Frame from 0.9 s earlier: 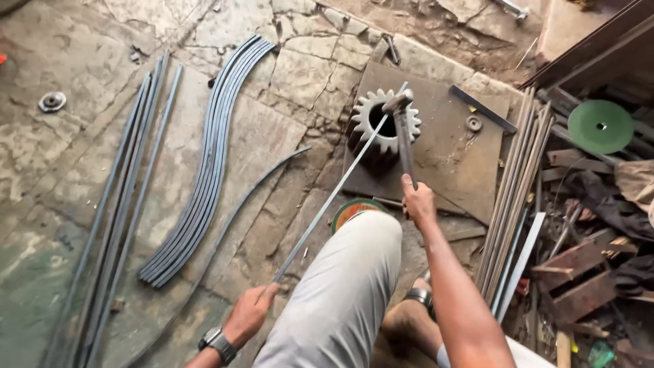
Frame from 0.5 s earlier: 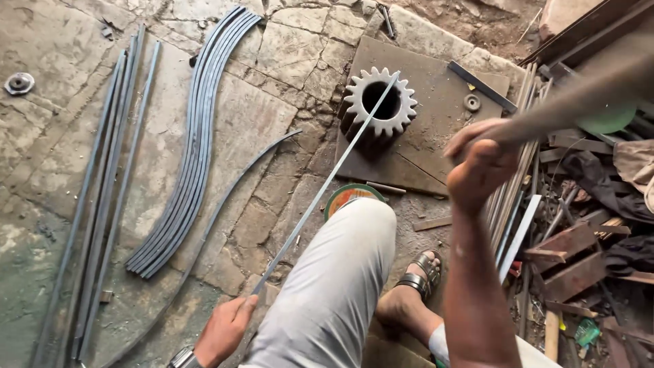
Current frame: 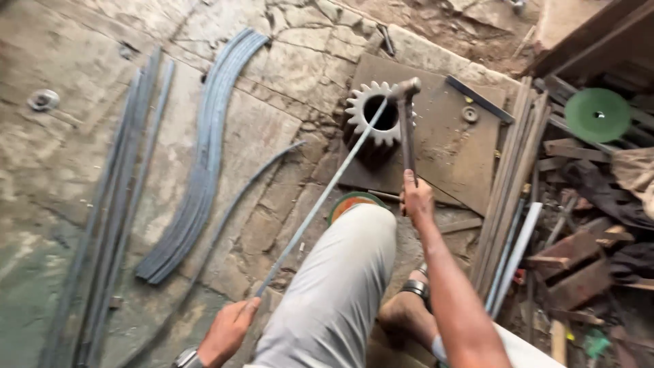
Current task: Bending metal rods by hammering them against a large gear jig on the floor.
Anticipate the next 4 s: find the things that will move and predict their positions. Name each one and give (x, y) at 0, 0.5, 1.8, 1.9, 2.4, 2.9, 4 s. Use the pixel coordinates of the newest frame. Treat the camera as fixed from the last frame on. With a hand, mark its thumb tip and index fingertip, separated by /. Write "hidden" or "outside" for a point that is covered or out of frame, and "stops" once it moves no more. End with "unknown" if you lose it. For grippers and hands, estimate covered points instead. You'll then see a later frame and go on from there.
hammer: (407, 141) (526, 98) (458, 124) (498, 106) (425, 142) (427, 188) (424, 177)
thin straight metal rod: (326, 193) (335, 194) (324, 207) (326, 205) (316, 204) (337, 147) (369, 109)
left hand: (253, 306)/(249, 320) (252, 309)/(248, 324) (239, 319)/(231, 338) (239, 319)/(232, 338) (235, 314)/(223, 335) (290, 229)/(288, 239) (323, 182)/(317, 178)
right hand: (409, 171)/(404, 189) (462, 151)/(451, 163) (449, 156)/(438, 173) (468, 155)/(453, 170) (418, 167)/(418, 184) (406, 209)/(411, 219) (422, 196)/(433, 196)

